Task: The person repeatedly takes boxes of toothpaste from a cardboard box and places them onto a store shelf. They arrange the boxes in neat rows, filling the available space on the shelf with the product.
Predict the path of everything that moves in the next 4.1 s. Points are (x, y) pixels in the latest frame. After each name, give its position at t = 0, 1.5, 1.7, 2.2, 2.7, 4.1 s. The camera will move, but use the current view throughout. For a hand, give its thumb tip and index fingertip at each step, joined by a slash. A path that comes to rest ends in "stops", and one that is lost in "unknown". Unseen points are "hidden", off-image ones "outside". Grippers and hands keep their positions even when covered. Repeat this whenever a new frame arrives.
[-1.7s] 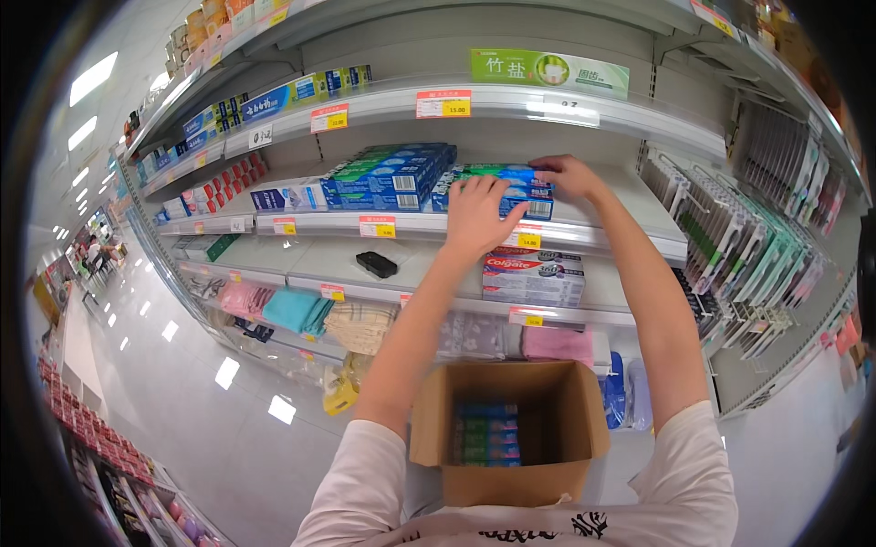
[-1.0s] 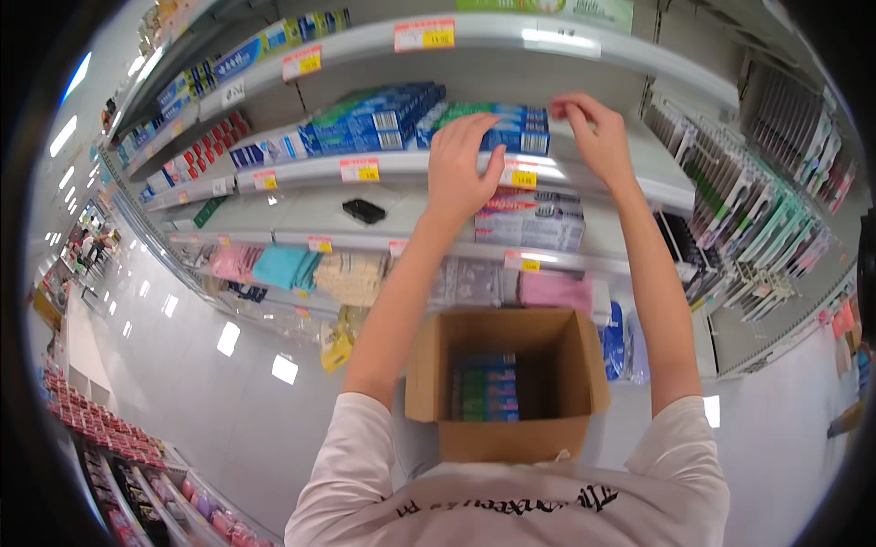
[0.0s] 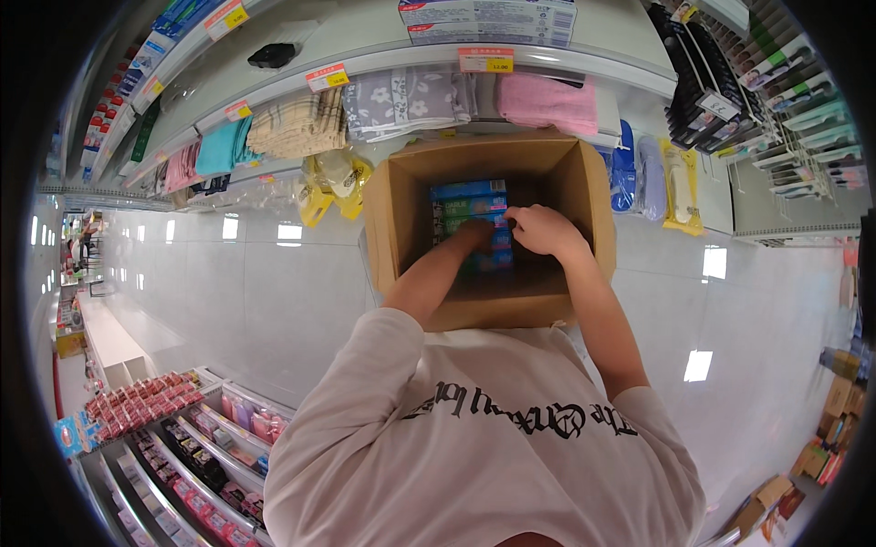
green and blue Darlie toothpaste box: (476, 223) hidden outside outside outside hidden
left hand: (488, 256)/(485, 239) outside outside outside outside unknown

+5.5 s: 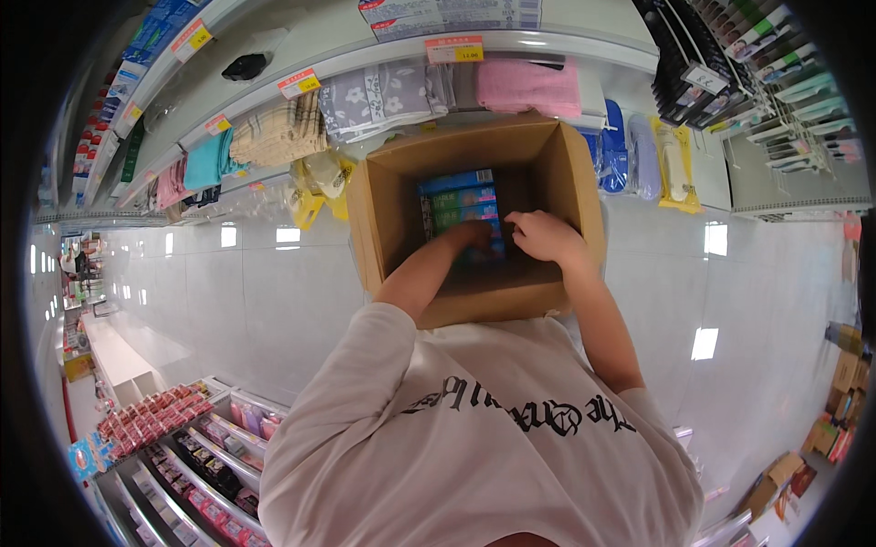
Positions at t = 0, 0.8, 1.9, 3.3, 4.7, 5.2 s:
green and blue Darlie toothpaste box: hidden (468, 230) hidden outside hidden hidden

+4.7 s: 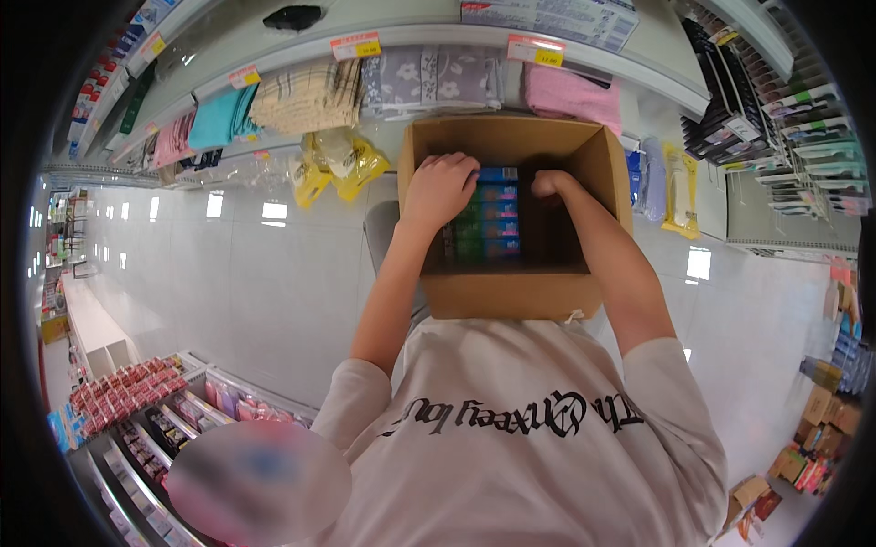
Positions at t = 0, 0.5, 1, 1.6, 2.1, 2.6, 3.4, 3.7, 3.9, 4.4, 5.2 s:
green and blue Darlie toothpaste box: (486, 211) (485, 212) (485, 183) hidden hidden hidden hidden hidden hidden hidden hidden
green and blue Darlie toothpaste box: (490, 174) (490, 174) (490, 174) (490, 174) (490, 174) (490, 174) (490, 174) (490, 174) (490, 174) (490, 174) (472, 176)
left hand: (476, 173)/(474, 167) (476, 177)/(476, 171) (485, 183)/(480, 172) (533, 107)/(547, 45) unknown
right hand: (532, 196)/(533, 201) (508, 215)/(506, 211) (504, 216)/(512, 207) (623, 114)/(632, 51) unknown

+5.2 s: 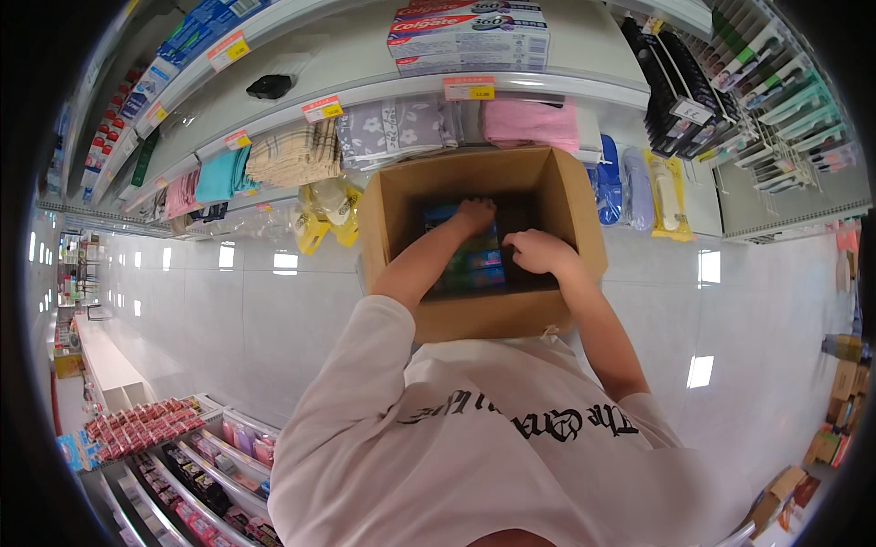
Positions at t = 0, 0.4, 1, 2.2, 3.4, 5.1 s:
green and blue Darlie toothpaste box: (452, 213) (455, 221) (467, 233) outside outside hidden
green and blue Darlie toothpaste box: hidden hidden hidden (422, 263) (422, 263) (462, 227)
left hand: (485, 228)/(487, 207) (476, 233)/(478, 213) (452, 238)/(458, 225) outside outside (479, 235)/(476, 226)
right hand: (518, 256)/(505, 248) (516, 259)/(504, 249) (515, 262)/(504, 250) outside outside (513, 216)/(503, 203)

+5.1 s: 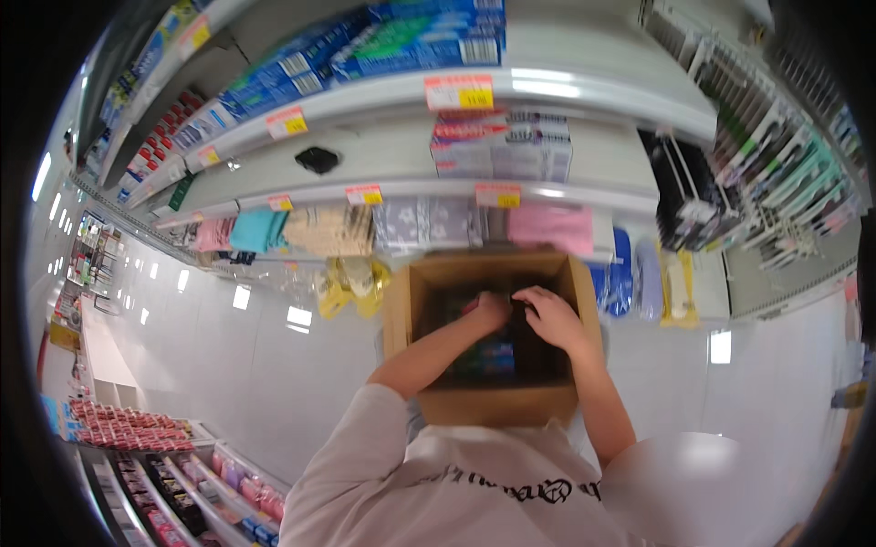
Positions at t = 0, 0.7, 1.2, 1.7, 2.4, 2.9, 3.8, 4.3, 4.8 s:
green and blue Darlie toothpaste box: (479, 315) (449, 16) (407, 7) (408, 2) hidden hidden (421, 8) (421, 8) hidden
green and blue Darlie toothpaste box: (482, 351) (482, 351) (482, 351) (482, 351) (482, 351) (487, 348) (483, 332) (489, 93) (450, 13)
left hand: (494, 324)/(492, 315) (410, 94)/(401, 44) (443, 60)/(419, 35) (441, 52)/(420, 24) (497, 321)/(494, 317) (481, 360)/(480, 351) (493, 335)/(497, 321) (430, 121)/(447, 55) (429, 15)/outside
right hand: (527, 312)/(518, 299) (561, 94)/(568, 34) (481, 8)/outside outside (532, 310)/(524, 306) (527, 323)/(519, 315) (526, 299)/(519, 285) (540, 138)/(545, 74) (486, 17)/outside

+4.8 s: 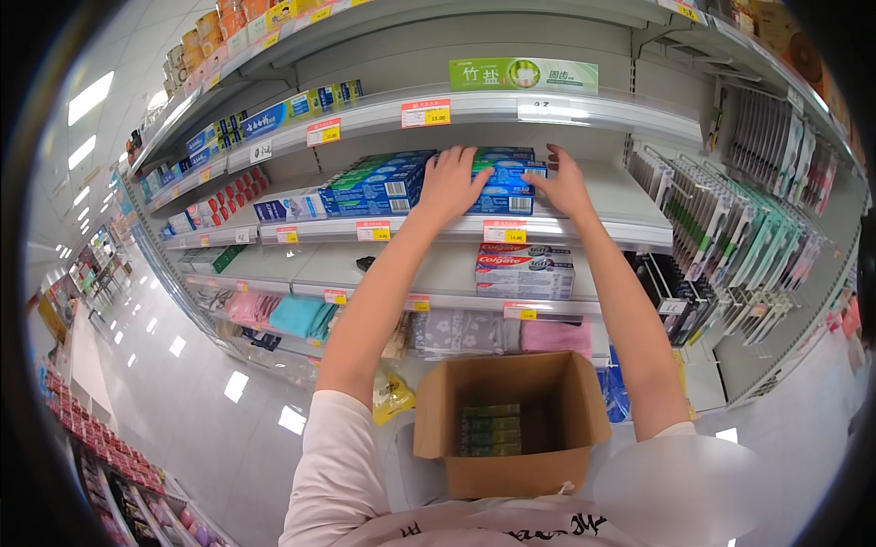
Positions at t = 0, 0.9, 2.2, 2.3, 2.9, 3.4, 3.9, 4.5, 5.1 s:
green and blue Darlie toothpaste box: hidden hidden (497, 465) (498, 458) (500, 380) (499, 181) (488, 180) hidden hidden
left hand: (490, 173)/(473, 148) (487, 165)/(488, 147) (494, 444)/(496, 439) (494, 442)/(496, 435) (503, 408)/(510, 378) (494, 205)/(500, 177) (471, 187)/(483, 166) (484, 381)/(493, 376) (482, 411)/(486, 407)
right hand: (524, 177)/(548, 145) (546, 169)/(547, 154) (516, 473)/(514, 466) (509, 465)/(509, 456) (526, 398)/(529, 371) (529, 206)/(543, 172) (522, 193)/(542, 164) (524, 369)/(513, 370) (514, 457)/(515, 459)

